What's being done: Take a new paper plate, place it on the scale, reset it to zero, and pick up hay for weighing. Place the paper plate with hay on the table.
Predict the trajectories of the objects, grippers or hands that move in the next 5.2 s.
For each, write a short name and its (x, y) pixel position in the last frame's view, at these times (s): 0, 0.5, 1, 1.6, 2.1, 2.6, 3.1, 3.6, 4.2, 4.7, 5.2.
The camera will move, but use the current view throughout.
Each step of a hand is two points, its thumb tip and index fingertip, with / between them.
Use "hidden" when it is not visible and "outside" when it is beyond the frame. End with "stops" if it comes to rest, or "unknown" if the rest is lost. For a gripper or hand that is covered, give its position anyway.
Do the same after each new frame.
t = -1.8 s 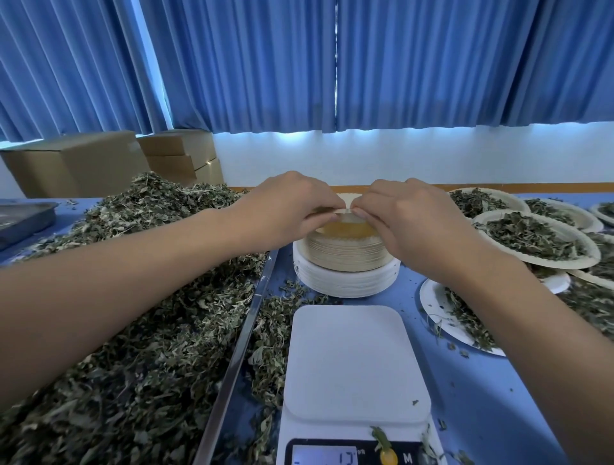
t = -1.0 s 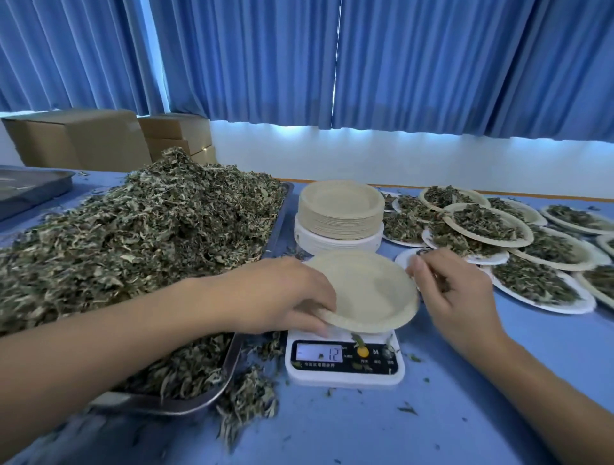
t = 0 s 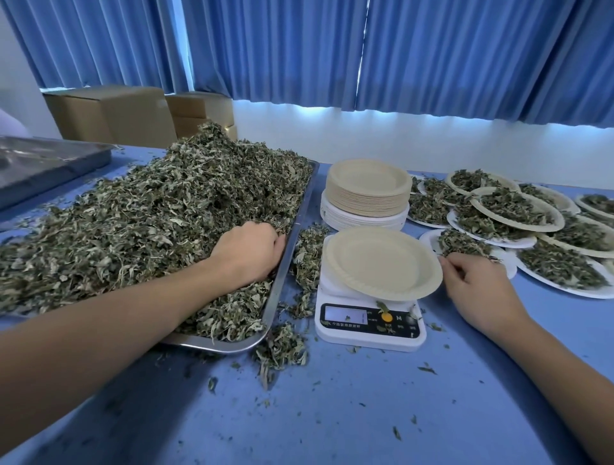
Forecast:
beige paper plate: (384, 263) (384, 263) (384, 263) (384, 263) (384, 263) (381, 256) (525, 281) outside outside outside outside
handful of dried hay leaves: (261, 245) (333, 188) (359, 248) (364, 252) (364, 252) (363, 252) (481, 270) outside outside outside hidden
left hand: (283, 228)/(267, 258) (332, 149)/(330, 187) (382, 203)/(373, 223) (282, 222)/(274, 209) (289, 213)/(299, 213) (338, 212)/(318, 229) (448, 244)/(435, 241) outside outside outside (508, 201)/(523, 201)
right hand: (440, 257)/(455, 288) (440, 256)/(454, 287) (440, 256)/(448, 286) (441, 256)/(448, 287) (440, 247)/(441, 281) (421, 258)/(424, 271) (547, 287)/(545, 285) outside outside outside (517, 214)/(502, 212)

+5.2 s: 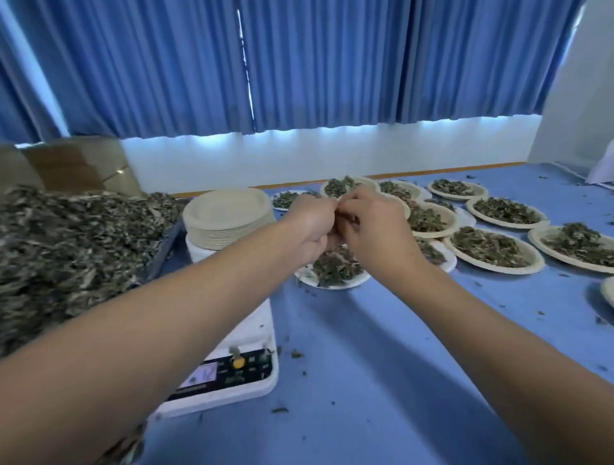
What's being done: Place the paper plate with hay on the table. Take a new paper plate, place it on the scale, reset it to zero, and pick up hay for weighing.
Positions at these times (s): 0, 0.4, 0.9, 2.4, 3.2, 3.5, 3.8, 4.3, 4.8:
beige paper plate: (226, 208) (226, 208) (237, 206) (228, 293) stops
handful of dried hay leaves: hidden hidden hidden hidden (118, 274) (104, 253) (138, 220) (221, 291) (225, 286)
left hand: (339, 210)/(350, 208) (211, 205)/(217, 209) (211, 224)/(217, 224) (144, 289)/(164, 285) (106, 278)/(106, 275) (109, 255)/(105, 252) (143, 224)/(138, 232) (236, 274)/(230, 274) (133, 287)/(130, 275)
right hand: (346, 221)/(335, 223) (227, 209)/(225, 214) (229, 221)/(232, 225) (282, 268)/(303, 300) (295, 278)/(319, 304) stops

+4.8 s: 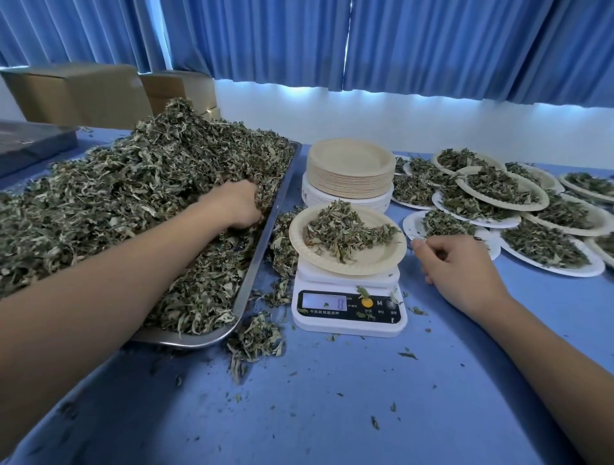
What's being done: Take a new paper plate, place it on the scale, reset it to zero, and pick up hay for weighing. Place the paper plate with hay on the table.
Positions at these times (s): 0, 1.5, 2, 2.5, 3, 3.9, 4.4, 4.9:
beige paper plate: (348, 239) (348, 239) (350, 239) (460, 268) outside outside outside outside
handful of dried hay leaves: (345, 231) (345, 231) (348, 232) (450, 257) outside outside outside outside
left hand: (258, 213)/(254, 202) (243, 206)/(256, 200) (315, 209)/(312, 212) (420, 239)/(411, 232) (606, 331)/(587, 312) outside outside (437, 184)/(448, 202)
right hand: (417, 237)/(435, 272) (418, 237)/(429, 275) (404, 235)/(403, 232) (513, 268)/(530, 256) outside outside outside (465, 202)/(459, 209)

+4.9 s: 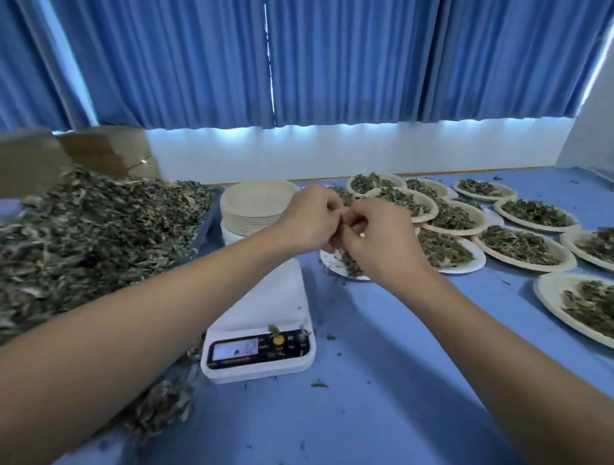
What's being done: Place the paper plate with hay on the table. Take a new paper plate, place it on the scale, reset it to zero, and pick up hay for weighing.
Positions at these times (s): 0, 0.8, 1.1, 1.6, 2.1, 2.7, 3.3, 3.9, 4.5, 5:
beige paper plate: (259, 197) (263, 193) (262, 194) (264, 194) (263, 194) (262, 194) (260, 189) (254, 275) stops
left hand: (327, 215)/(338, 230) (260, 211)/(265, 214) (259, 213)/(265, 215) (259, 213)/(262, 216) (255, 215)/(261, 214) (259, 214)/(264, 214) (258, 203)/(262, 199) (236, 308)/(253, 297) (177, 271)/(177, 268) (149, 231)/(146, 249)
right hand: (349, 228)/(346, 235) (270, 212)/(267, 216) (272, 213)/(270, 219) (269, 215)/(270, 220) (269, 213)/(270, 219) (265, 212)/(264, 217) (274, 192)/(275, 191) (276, 305)/(265, 294) (326, 290)/(352, 309) (327, 291)/(358, 309)

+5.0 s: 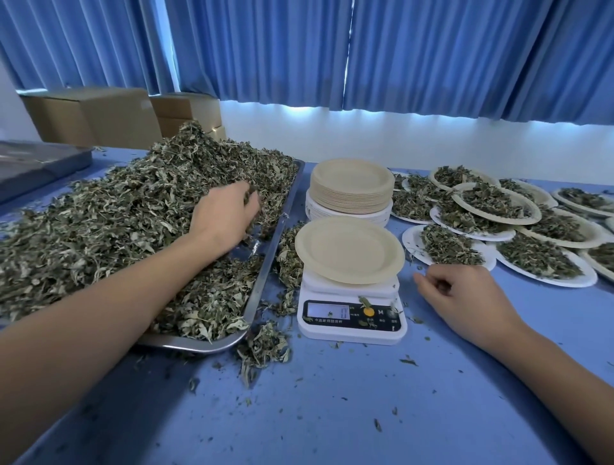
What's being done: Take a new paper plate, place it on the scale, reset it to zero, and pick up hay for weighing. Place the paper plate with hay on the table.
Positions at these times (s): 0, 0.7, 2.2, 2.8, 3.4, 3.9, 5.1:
beige paper plate: (349, 249) (349, 249) (349, 249) (368, 258) (558, 332) outside hidden
handful of dried hay leaves: (246, 204) (360, 237) (342, 243) (362, 251) (549, 321) (602, 316) hidden
left hand: (253, 190)/(247, 207) (381, 227)/(362, 234) (276, 196)/(281, 202) (338, 219)/(332, 225) (482, 304)/(479, 298) (542, 299)/(547, 310) (338, 185)/(343, 189)
right hand: (417, 276)/(451, 300) (417, 276)/(453, 300) (419, 267)/(427, 290) (418, 262)/(416, 256) outside (590, 303)/(587, 309) (361, 193)/(354, 191)

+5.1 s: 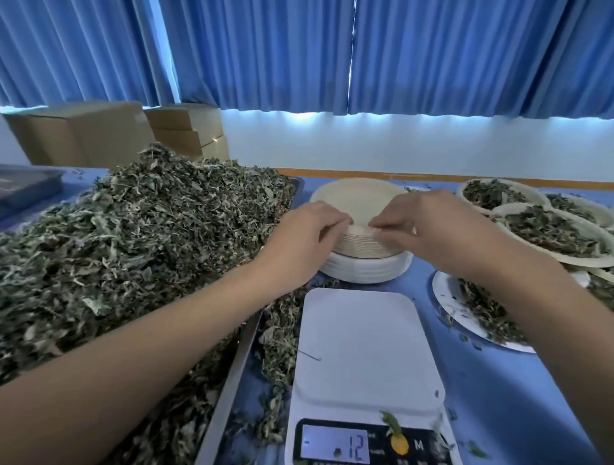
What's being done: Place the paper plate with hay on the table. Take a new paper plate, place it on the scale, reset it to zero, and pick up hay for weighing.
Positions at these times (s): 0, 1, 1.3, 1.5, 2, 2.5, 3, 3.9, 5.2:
beige paper plate: (361, 201) (358, 203) (360, 204) (359, 199) (373, 258) (368, 391) stops
handful of dried hay leaves: hidden hidden hidden hidden hidden hidden (291, 314) (281, 245) (354, 315)
left hand: (344, 222)/(351, 224) (349, 229)/(354, 223) (351, 226)/(355, 224) (350, 221)/(356, 210) (357, 287)/(363, 278) (267, 344)/(290, 283) (279, 333)/(301, 314) (242, 238)/(260, 228) (242, 287)/(245, 292)
right hand: (376, 231)/(366, 227) (381, 227)/(377, 230) (396, 228)/(381, 225) (397, 218)/(381, 211) (397, 284)/(387, 272) (474, 336)/(447, 336) (494, 318)/(468, 338) (473, 319)/(446, 324) (467, 326)/(442, 333)

